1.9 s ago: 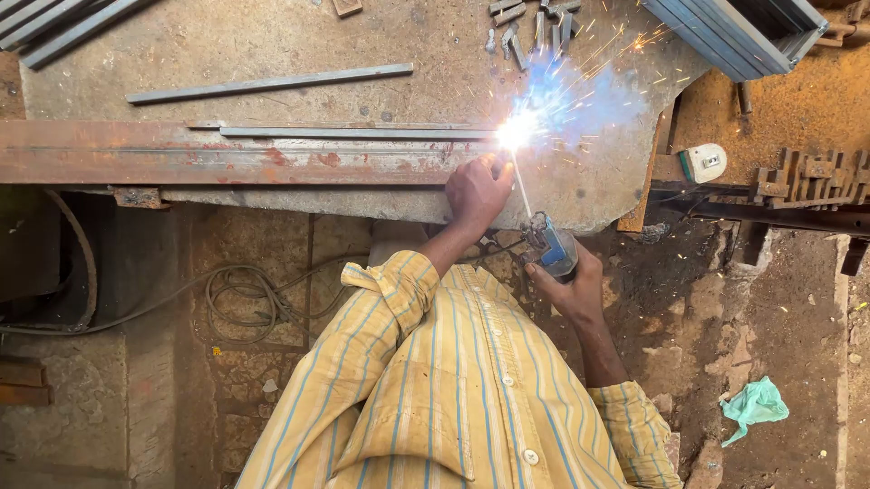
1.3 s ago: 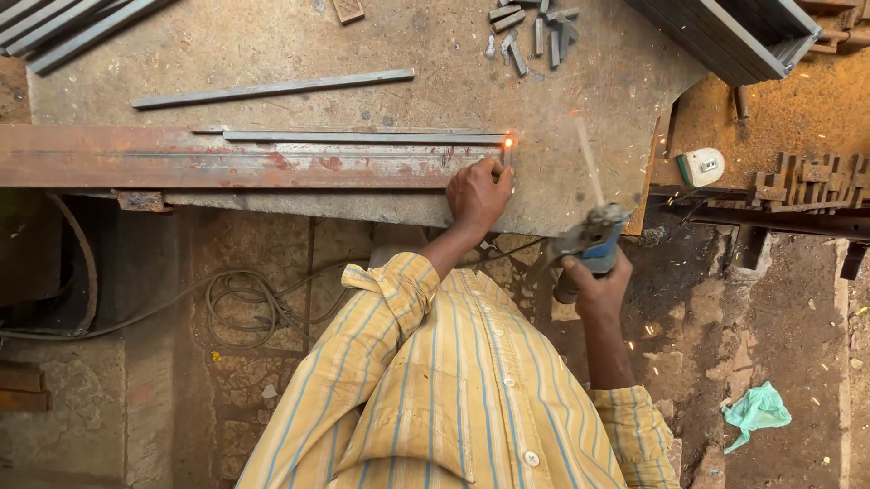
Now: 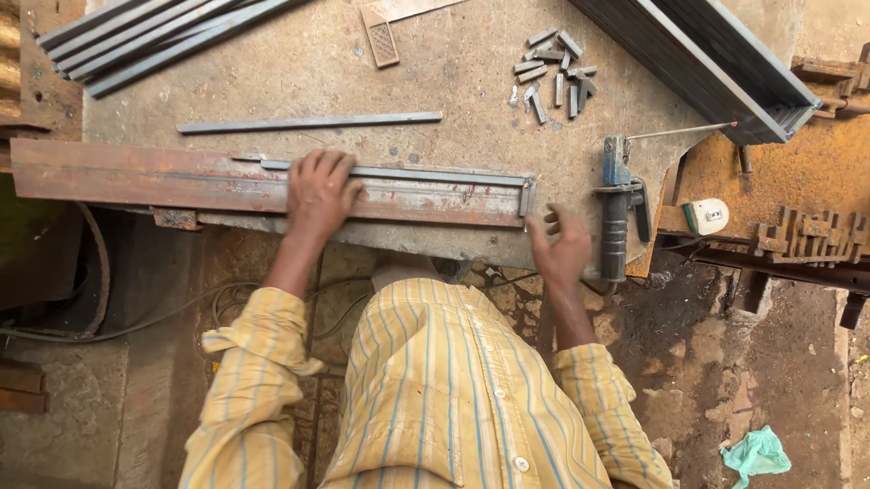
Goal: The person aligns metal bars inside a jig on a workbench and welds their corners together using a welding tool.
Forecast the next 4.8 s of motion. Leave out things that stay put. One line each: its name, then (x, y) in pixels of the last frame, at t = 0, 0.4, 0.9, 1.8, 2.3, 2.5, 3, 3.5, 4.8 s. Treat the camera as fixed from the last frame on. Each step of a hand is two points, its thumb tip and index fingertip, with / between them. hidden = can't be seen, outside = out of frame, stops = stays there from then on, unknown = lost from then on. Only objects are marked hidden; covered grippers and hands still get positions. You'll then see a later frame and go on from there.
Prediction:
L-shaped steel bar: (393, 173) (390, 176) (387, 178) (330, 93) (328, 77) stops
long square steel bar: (310, 122) (310, 122) (310, 122) (310, 122) (310, 122) (296, 123) (285, 115) (360, 166) (386, 162)
short steel piece: hidden hidden hidden (500, 78) (508, 93) (538, 97) (528, 188) (514, 198) (511, 185)
left hand: (360, 181)/(350, 156) (340, 176)/(331, 162) (345, 180)/(332, 164) (297, 95)/(299, 90) (294, 77)/(290, 68) (298, 120)/(294, 100) (272, 113)/(269, 103) (358, 171)/(354, 161) (417, 171)/(418, 154)
right hand: (534, 215)/(549, 205) (510, 208)/(524, 204) (507, 202)/(519, 198) (495, 100)/(500, 90) (511, 111)/(517, 109) (533, 114)/(535, 109) (539, 192)/(536, 195) (514, 210)/(521, 206) (506, 190)/(514, 196)

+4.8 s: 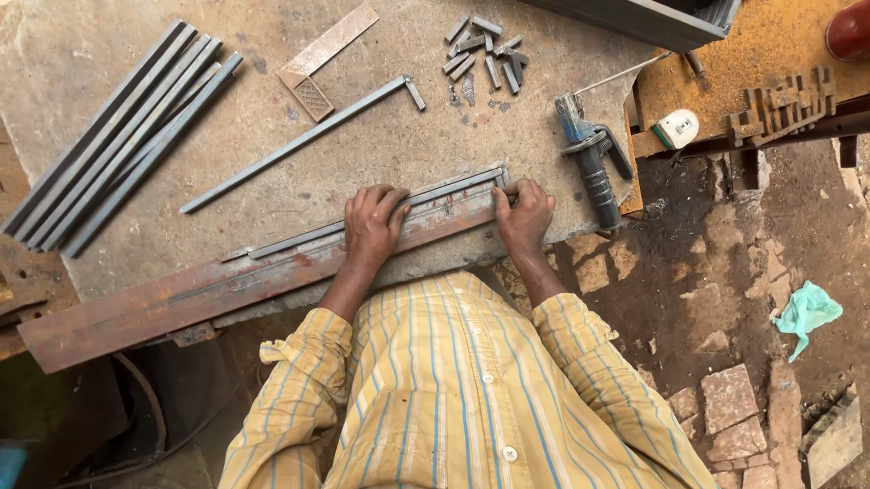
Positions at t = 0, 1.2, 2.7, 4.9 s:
long square steel bar: (377, 213) (347, 237) (380, 444) (380, 444)
left hand: (409, 210)/(404, 194) (366, 229)/(361, 223) (415, 270)/(417, 247) (421, 222)/(415, 208)
right hand: (497, 191)/(507, 195) (505, 196)/(516, 186) (481, 326)/(474, 334) (428, 380)/(450, 373)

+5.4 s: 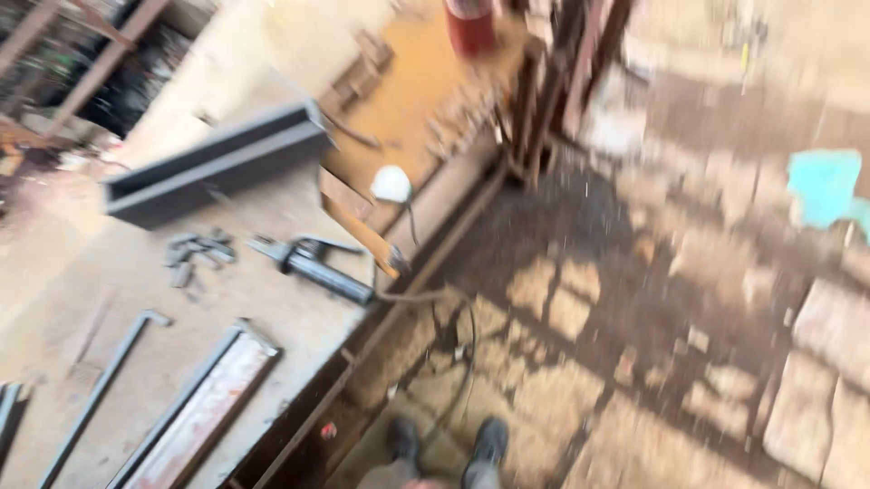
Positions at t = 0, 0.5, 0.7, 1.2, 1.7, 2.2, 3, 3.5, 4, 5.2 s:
welding electrode holder: (313, 268) (313, 268) (313, 268) (313, 268) (313, 268) (313, 268) (313, 268) (313, 268) (313, 268) (352, 203)
long square steel bar: (174, 409) (174, 409) (174, 409) (242, 375) (237, 366) (263, 364) (269, 362) (278, 362) (283, 366) (293, 369)
short steel piece: hidden hidden hidden (401, 308) (377, 280) (402, 272) (391, 296) (404, 277) stops
left hand: outside/(470, 483) (478, 440)/(466, 419) (450, 460)/(446, 437) (327, 343)/(319, 334) (330, 341)/(316, 339) (346, 338)/(338, 333) (356, 311)/(345, 303) (358, 313)/(349, 311) (358, 315)/(351, 312) (419, 288)/(419, 299)

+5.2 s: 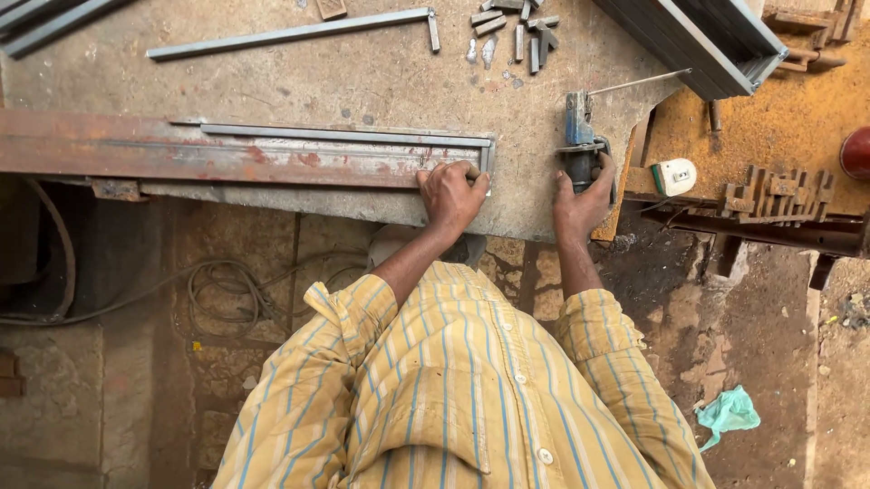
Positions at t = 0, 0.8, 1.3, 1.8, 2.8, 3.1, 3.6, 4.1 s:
welding electrode holder: (580, 152) (637, 218) (607, 235) (559, 250) (541, 242) (539, 239) (536, 244) (534, 248)
right hand: (561, 176)/(603, 153) (628, 219)/(641, 203) (591, 254)/(597, 235) (533, 266)/(547, 243) (515, 263)/(534, 237) (516, 261)/(533, 241) (515, 266)/(532, 242) (513, 269)/(527, 241)

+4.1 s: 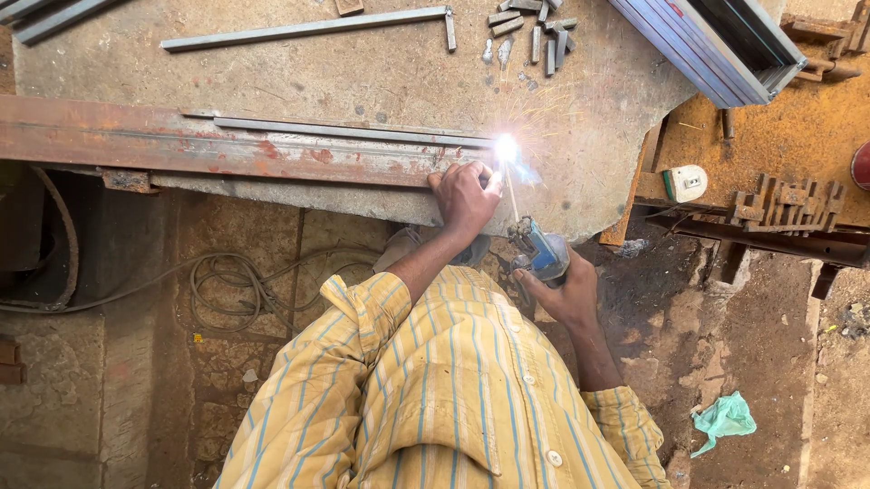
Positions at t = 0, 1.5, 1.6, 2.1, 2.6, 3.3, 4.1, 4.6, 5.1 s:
welding electrode holder: (542, 253) (603, 172) (599, 159) (569, 132) stops
L-shaped steel bar: (307, 29) (307, 29) (307, 29) (307, 29) (307, 29) (299, 7) (230, 31) (344, 148) (360, 180)
long square steel bar: (359, 133) (359, 133) (359, 133) (342, 121) (330, 109) (338, 107) stops
short steel piece: (496, 164) (500, 164) (499, 164) (490, 153) (483, 145) (482, 136) stops
left hand: (498, 179)/(488, 183) (495, 187)/(493, 176) (501, 198)/(496, 180) (333, 137)/(314, 107) (320, 131)/(306, 111) (323, 7)/outside (281, 46)/(273, 33) (325, 173)/(315, 134) (357, 181)/(362, 172)
right hand: (518, 273)/(533, 245) (580, 201)/(620, 180) (582, 184)/(621, 165) (501, 170)/(521, 166) (491, 169)/(508, 171) (530, 180)/(541, 171) (373, 116)/(379, 66) (418, 169)/(417, 149) (430, 194)/(427, 174)

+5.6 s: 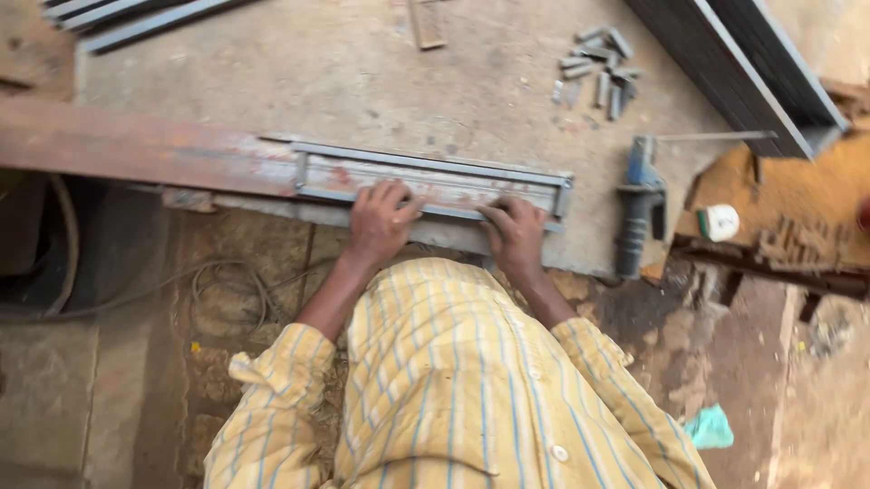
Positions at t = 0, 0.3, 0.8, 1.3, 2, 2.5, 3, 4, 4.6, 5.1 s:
welding electrode holder: (636, 201) (636, 201) (636, 201) (641, 201) (646, 196) (664, 213) (641, 321) (374, 278) (369, 261) (347, 248)
L-shaped steel bar: (430, 208) (427, 204) (423, 205) (430, 207) (438, 207) (459, 207) (455, 206) (443, 208) (449, 206) (453, 204)
left hand: (413, 218)/(427, 204) (412, 211)/(416, 200) (415, 210)/(414, 197) (436, 211)/(429, 191) (444, 211)/(436, 187) (436, 204)/(437, 198) (435, 206)/(438, 199) (430, 211)/(431, 202) (428, 208)/(432, 202) (432, 207)/(438, 200)
right hand: (483, 226)/(481, 208) (482, 219)/(480, 207) (532, 210)/(541, 195) (637, 230)/(661, 220) (624, 223)/(662, 206) (643, 246)/(681, 224) (647, 321)/(678, 311) (369, 308)/(395, 256) (367, 287)/(387, 250) (353, 276)/(373, 237)

